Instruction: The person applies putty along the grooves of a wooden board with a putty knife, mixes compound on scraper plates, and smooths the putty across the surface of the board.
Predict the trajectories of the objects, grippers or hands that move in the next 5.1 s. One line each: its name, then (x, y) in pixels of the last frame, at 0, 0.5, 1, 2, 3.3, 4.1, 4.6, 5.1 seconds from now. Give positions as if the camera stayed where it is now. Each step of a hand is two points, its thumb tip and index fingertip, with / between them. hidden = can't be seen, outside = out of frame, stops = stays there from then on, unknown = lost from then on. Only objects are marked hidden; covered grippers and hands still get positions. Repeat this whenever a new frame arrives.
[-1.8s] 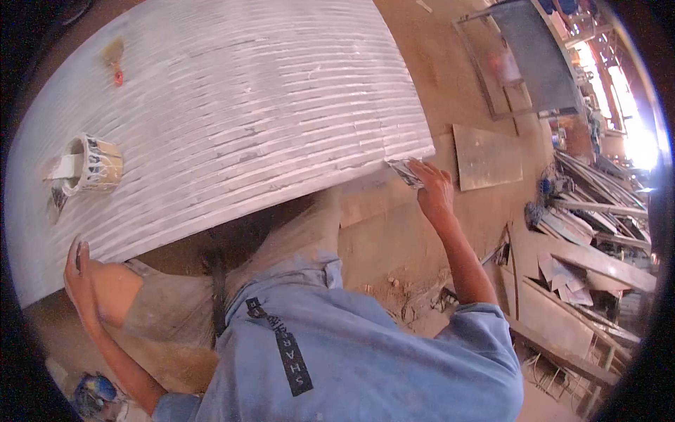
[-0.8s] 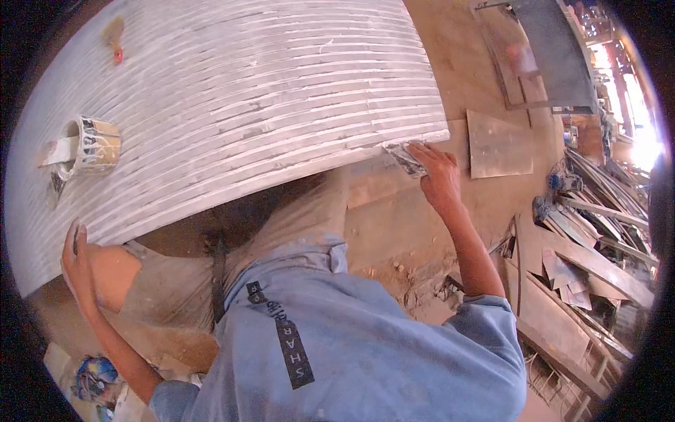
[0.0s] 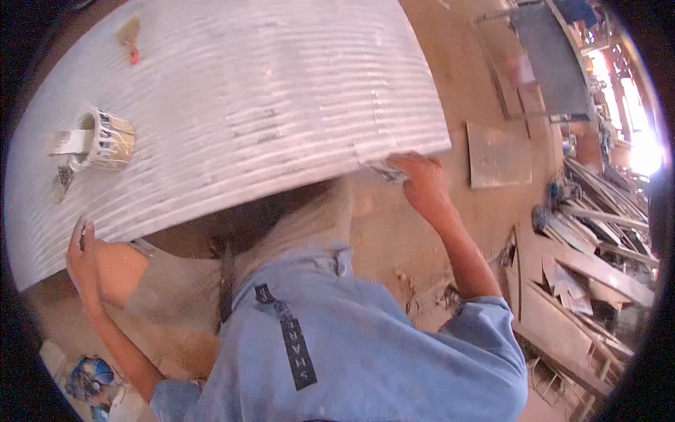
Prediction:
wide putty-smeared metal scraper plate: (386, 170) (368, 38) (375, 57) (387, 132) (264, 166) (202, 65) (217, 123) (232, 176)
right hand: (415, 178)/(393, 155) (388, 46)/(375, 33) (397, 66)/(380, 54) (409, 142)/(391, 123) (292, 175)/(266, 153) (223, 56)/(209, 54) (240, 121)/(221, 113) (260, 184)/(232, 164)

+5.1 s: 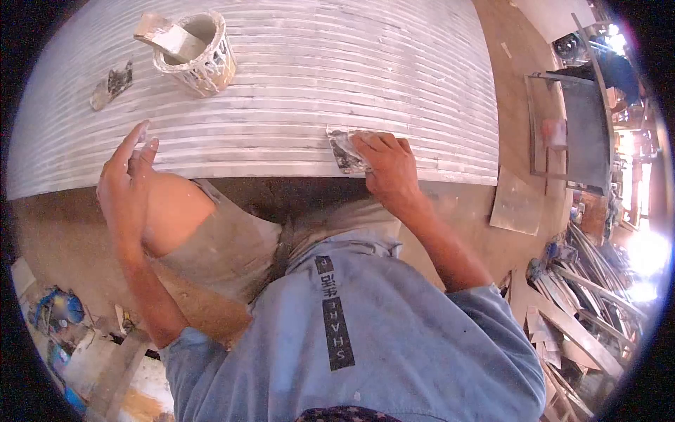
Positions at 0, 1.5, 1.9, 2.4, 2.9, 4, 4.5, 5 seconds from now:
wide putty-smeared metal scraper plate: (350, 150) (442, 182) (433, 184) (443, 166) (385, 147) (376, 124) (361, 127) (372, 53)
left hand: (153, 142)/(141, 126) (151, 141)/(144, 125) (154, 140)/(144, 127) (286, 181)/(271, 157) (368, 171)/(372, 182) (176, 207)/(177, 198) (181, 210)/(179, 201) (184, 205)/(183, 197)
right hand: (374, 166)/(356, 139) (463, 196)/(451, 171) (452, 202)/(442, 176) (432, 194)/(432, 179) (434, 186)/(454, 167) (392, 135)/(392, 115) (380, 124)/(383, 111) (387, 57)/(393, 45)

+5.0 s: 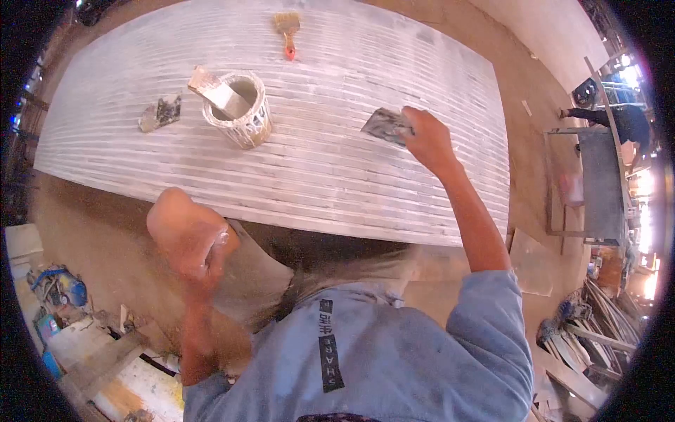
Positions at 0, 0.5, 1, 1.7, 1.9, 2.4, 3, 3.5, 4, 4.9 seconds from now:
wide putty-smeared metal scraper plate: (388, 127) (367, 110) (374, 89) (417, 101) (471, 113) (471, 121) (470, 131) (456, 110) (434, 89) (391, 69)
left hand: (216, 239)/(217, 232) (220, 237)/(219, 231) (219, 237)/(217, 231) (220, 236)/(219, 230) (223, 234)/(222, 228) (237, 228)/(236, 222) (223, 229)/(222, 222) (229, 231)/(227, 224) (224, 228)/(225, 222) (219, 225)/(216, 222)
right hand: (401, 132)/(407, 120) (381, 111)/(384, 97) (388, 94)/(390, 80) (428, 109)/(431, 92) (482, 118)/(486, 103) (478, 127)/(485, 112) (477, 133)/(482, 118) (462, 117)/(466, 102) (439, 96)/(444, 83) (401, 68)/(401, 54)

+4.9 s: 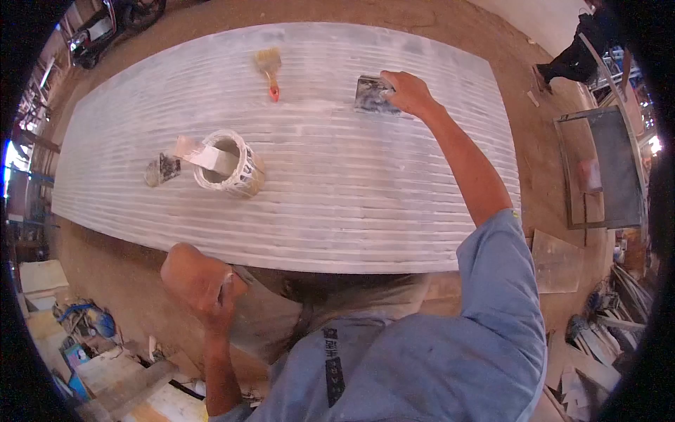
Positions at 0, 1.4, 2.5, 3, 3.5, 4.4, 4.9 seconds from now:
wide putty-smeared metal scraper plate: (377, 95) (484, 116) (504, 141) (510, 169) (519, 167) (520, 199) (548, 247)
left hand: (223, 278)/(220, 275) (234, 273)/(233, 270) (232, 276)/(229, 271) (233, 275)/(227, 271) (232, 276)/(225, 270) (234, 276)/(229, 268) (234, 281)/(231, 272)
right hand: (386, 93)/(385, 76) (492, 116)/(496, 98) (510, 144)/(514, 128) (517, 168)/(520, 152) (526, 170)/(529, 155) (526, 205)/(524, 206) (551, 256)/(556, 254)

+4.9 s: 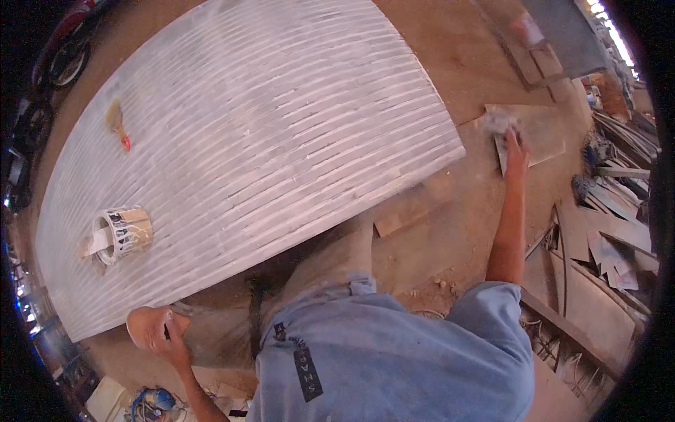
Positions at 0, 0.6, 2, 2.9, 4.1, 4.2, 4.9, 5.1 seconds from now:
wide putty-smeared metal scraper plate: (498, 122) (408, 29) (419, 47) (436, 90) (411, 49) (400, 35) (449, 122) (462, 147)
left hand: (168, 321)/(163, 315) (167, 321)/(163, 315) (168, 315)/(164, 310) (169, 315)/(165, 309) (151, 329)/(145, 322) (155, 330)/(150, 323) (166, 306)/(163, 299) (168, 301)/(165, 295)
right hand: (507, 132)/(514, 127) (416, 33)/(417, 24) (432, 53)/(418, 42) (455, 102)/(438, 88) (426, 58)/(414, 43) (413, 40)/(403, 29) (471, 133)/(454, 117) (482, 163)/(465, 145)

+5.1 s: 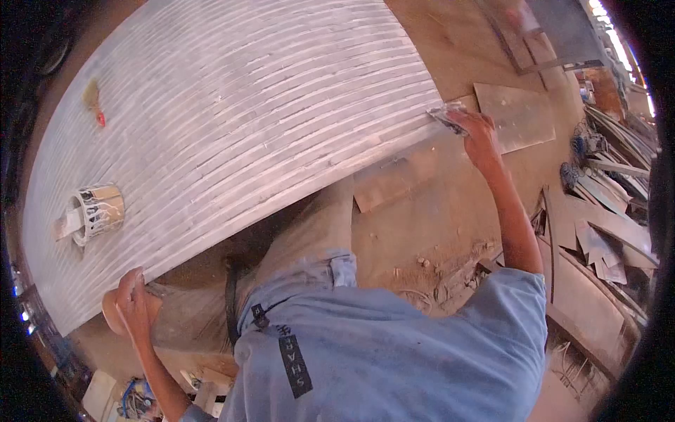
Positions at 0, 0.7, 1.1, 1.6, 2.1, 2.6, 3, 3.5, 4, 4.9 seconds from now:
wide putty-smeared metal scraper plate: (448, 117) (350, 152) (166, 255) (84, 213) stops
small yellowish putty spreader: (77, 249) (77, 249) (77, 249) (77, 249) (73, 254) (87, 307) (160, 274) (385, 137) (457, 105) (329, 153)
left hand: (138, 281)/(136, 274) (146, 291)/(144, 282) (191, 307)/(192, 298) (87, 316)/(80, 309) (73, 252)/(65, 255) (81, 310)/(78, 301) (147, 270)/(141, 257) (178, 241)/(193, 216) (98, 291)/(93, 280) (97, 296)/(93, 285)
right hand: (470, 134)/(451, 115) (361, 168)/(363, 148) (171, 268)/(175, 253) (75, 211)/(81, 205) (94, 206)/(108, 203) (128, 297)/(128, 284) (170, 287)/(135, 254) (363, 144)/(363, 130) (451, 108)/(459, 106) (311, 162)/(327, 161)

